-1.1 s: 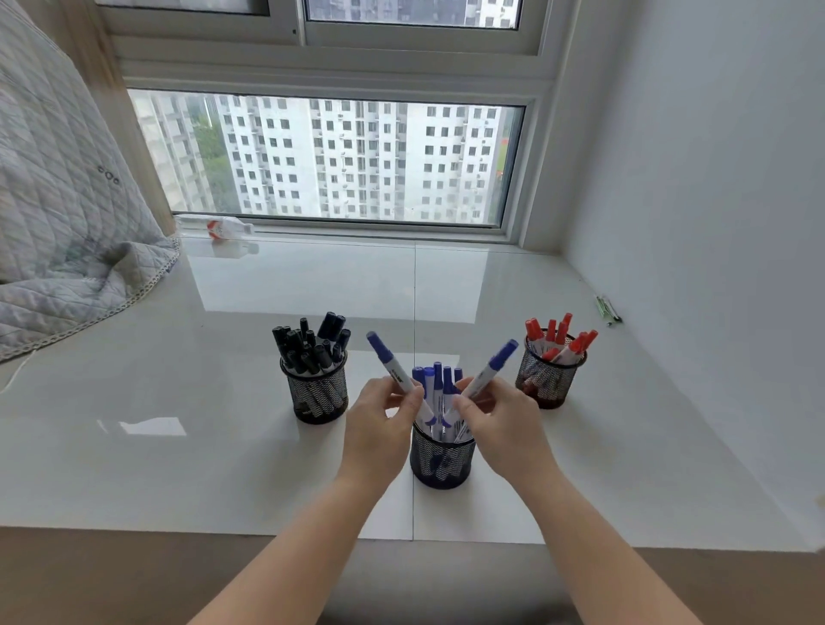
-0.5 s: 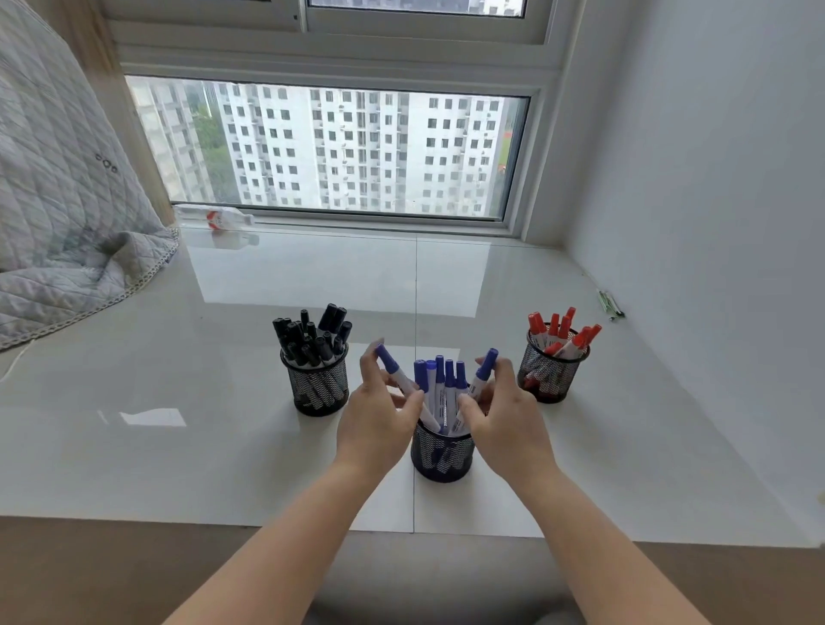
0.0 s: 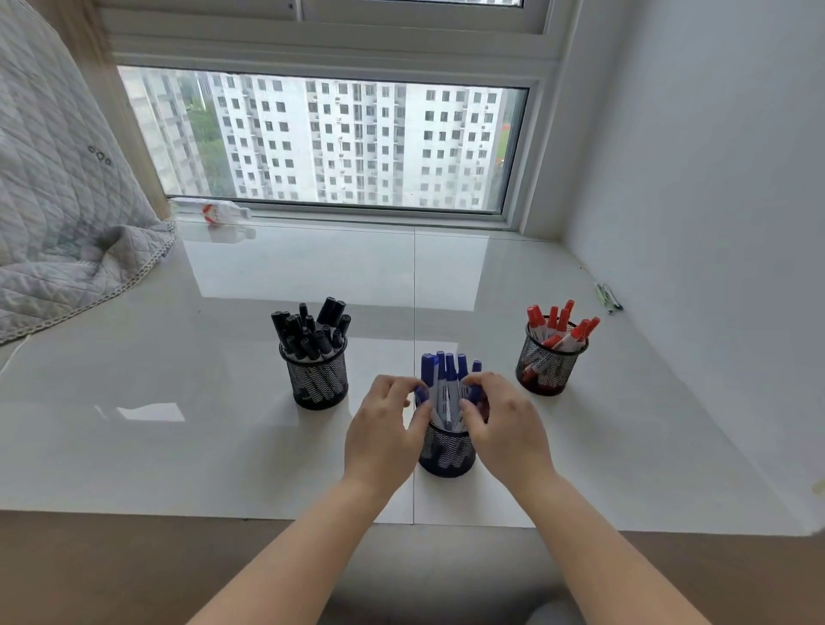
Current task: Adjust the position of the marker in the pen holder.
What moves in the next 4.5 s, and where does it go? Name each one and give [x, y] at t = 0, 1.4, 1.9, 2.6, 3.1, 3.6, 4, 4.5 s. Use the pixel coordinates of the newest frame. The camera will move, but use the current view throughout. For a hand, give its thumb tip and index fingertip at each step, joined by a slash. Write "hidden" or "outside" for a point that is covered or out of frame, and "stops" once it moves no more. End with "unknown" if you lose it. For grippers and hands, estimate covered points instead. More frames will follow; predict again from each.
black mesh holder of blue markers: [447, 446] [453, 436] [450, 429] [449, 430] [448, 429] [448, 429] [434, 383] [415, 362]
black mesh holder of red markers: [549, 361] [549, 361] [549, 361] [549, 361] [549, 361] [549, 361] [549, 361] [562, 342]
white marker with blue cap: [428, 408] [432, 403] [432, 403] [432, 403] [432, 403] [432, 403] [418, 361] [399, 343]
white marker with blue cap: [468, 408] [475, 407] [475, 407] hidden hidden hidden [454, 359] [432, 339]
white marker with blue cap: hidden [494, 281] [527, 318] [471, 350] [469, 369] [457, 378] hidden hidden
left hand: [428, 399]/[426, 386] [467, 425]/[436, 369] [466, 418]/[433, 364] [466, 418]/[430, 364] [465, 418]/[432, 363] [468, 414]/[436, 361] [451, 373]/[424, 331] [427, 351]/[395, 317]
right hand: [462, 397]/[462, 378] [541, 284]/[534, 289] [491, 323]/[486, 326] [465, 356]/[479, 294] [463, 355]/[475, 330] [452, 370]/[449, 361] [553, 366]/[580, 356] [526, 353]/[566, 333]

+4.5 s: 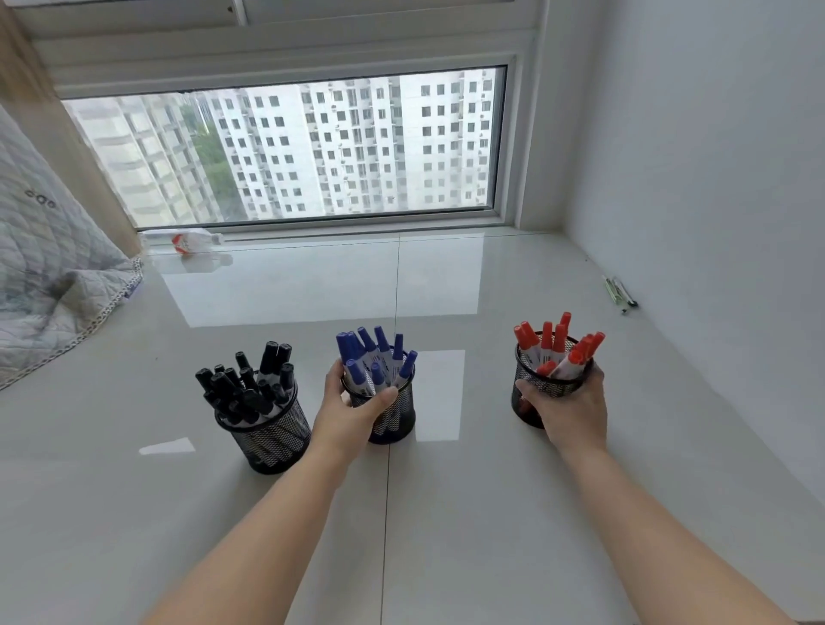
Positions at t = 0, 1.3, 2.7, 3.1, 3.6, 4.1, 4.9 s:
black mesh holder of blue markers: [383, 407] [373, 431] stops
black mesh holder of red markers: [548, 389] outside outside outside outside outside [470, 452]
white marker with blue cap: [363, 384] [354, 408] stops
white marker with blue cap: [401, 378] [396, 402] stops
white marker with red cap: hidden hidden [566, 391] [580, 436] [479, 512] [478, 527] [506, 403]
left hand: [395, 393]/[356, 353] [362, 457]/[375, 457] [489, 558]/[441, 479] [492, 561]/[441, 478] [490, 557]/[440, 476] [485, 562]/[439, 475] [426, 515]/[415, 471]
right hand: [519, 382]/[567, 352] [429, 568]/[513, 455] [645, 406]/[630, 409] [502, 470]/[515, 450] [467, 510]/[474, 481] [459, 526]/[481, 463] [464, 428]/[514, 378]

